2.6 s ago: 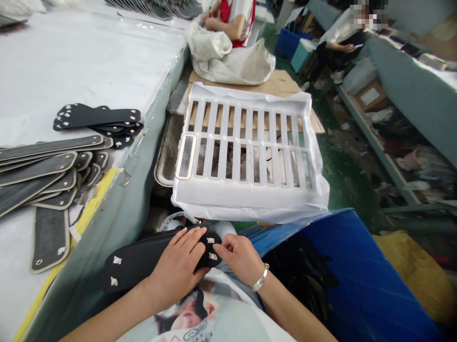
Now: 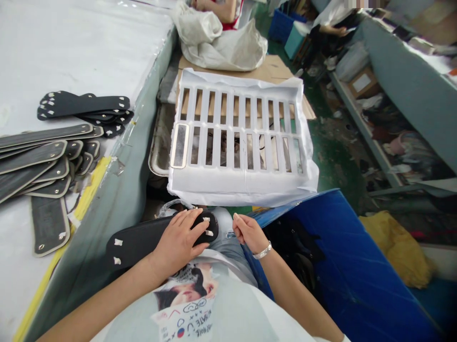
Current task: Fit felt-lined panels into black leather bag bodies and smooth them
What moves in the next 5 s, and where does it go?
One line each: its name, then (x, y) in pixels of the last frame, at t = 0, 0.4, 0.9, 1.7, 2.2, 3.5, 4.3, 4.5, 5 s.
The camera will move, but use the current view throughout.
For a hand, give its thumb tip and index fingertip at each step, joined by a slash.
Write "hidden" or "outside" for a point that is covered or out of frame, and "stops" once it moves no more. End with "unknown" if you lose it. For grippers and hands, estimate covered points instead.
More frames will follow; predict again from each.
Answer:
black oblong panel with metal tabs: (161, 238) (161, 241) (165, 235) (161, 236) (151, 239) (150, 240) (136, 245) stops
left hand: (204, 241)/(208, 223) (201, 242)/(207, 219) (181, 247)/(186, 209) (146, 257)/(149, 214) (104, 248)/(93, 262) (98, 248)/(102, 259) (95, 253)/(89, 261) (96, 253)/(86, 262) (86, 249)/(97, 246)
right hand: (232, 216)/(235, 229) (215, 236)/(221, 220) (203, 247)/(195, 212) (186, 251)/(176, 216) (173, 254)/(166, 220) (146, 262)/(142, 224) (133, 261)/(129, 229) (130, 262)/(126, 229) (112, 265)/(108, 249)

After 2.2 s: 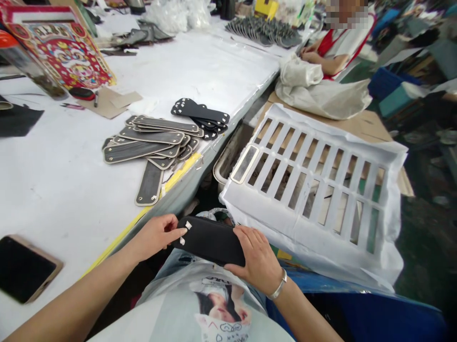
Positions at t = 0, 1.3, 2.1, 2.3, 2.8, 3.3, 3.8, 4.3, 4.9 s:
black oblong panel with metal tabs: (217, 242) (216, 242) (206, 241) (204, 240) (206, 242) (206, 241) (210, 240) (212, 242) (216, 239)
left hand: (187, 230)/(174, 235) (178, 225)/(174, 234) (175, 227)/(167, 231) (175, 228)/(166, 230) (172, 221)/(174, 221) (176, 222)/(176, 219) (175, 233)/(177, 220) (179, 242)/(182, 227) (185, 250)/(185, 232)
right hand: (227, 267)/(232, 231) (205, 260)/(213, 224) (194, 251)/(200, 221) (192, 250)/(199, 220) (181, 245)/(182, 229) (182, 244)/(181, 230) (186, 248)/(184, 230) (194, 252)/(198, 225) (198, 255)/(204, 221)

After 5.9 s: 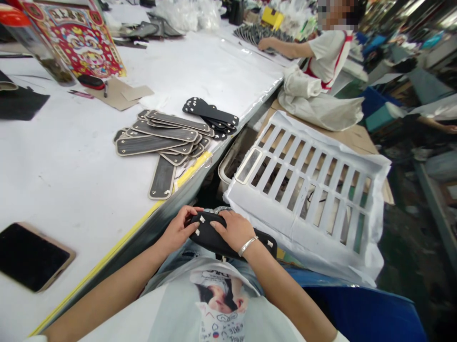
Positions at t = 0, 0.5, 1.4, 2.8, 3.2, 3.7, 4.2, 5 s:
black oblong panel with metal tabs: (230, 238) (232, 240) (236, 241) (237, 238) (237, 242) (233, 241) (239, 244) (237, 252)
left hand: (199, 223)/(196, 217) (202, 230)/(204, 218) (220, 255)/(225, 249) (228, 248)/(241, 215) (228, 249)/(241, 215) (211, 226)/(211, 215) (226, 244)/(229, 218) (233, 240)/(230, 227)
right hand: (214, 223)/(221, 218) (258, 242)/(259, 227) (241, 264)/(243, 239) (236, 255)/(246, 231) (236, 233)/(243, 230) (268, 247)/(267, 239) (252, 258)/(262, 232) (265, 257)/(267, 237)

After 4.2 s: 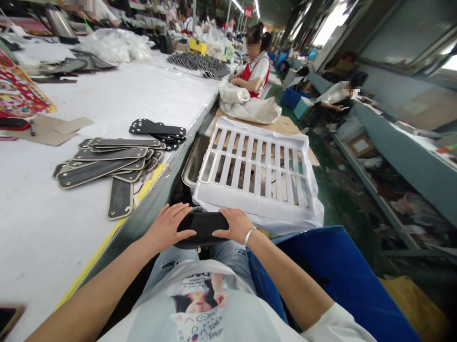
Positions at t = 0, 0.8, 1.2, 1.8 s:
left hand: (190, 231)/(189, 210) (195, 226)/(193, 217) (182, 231)/(183, 217) (162, 225)/(168, 215)
right hand: (215, 234)/(221, 213) (225, 230)/(225, 215) (228, 237)/(230, 215) (235, 221)/(231, 214)

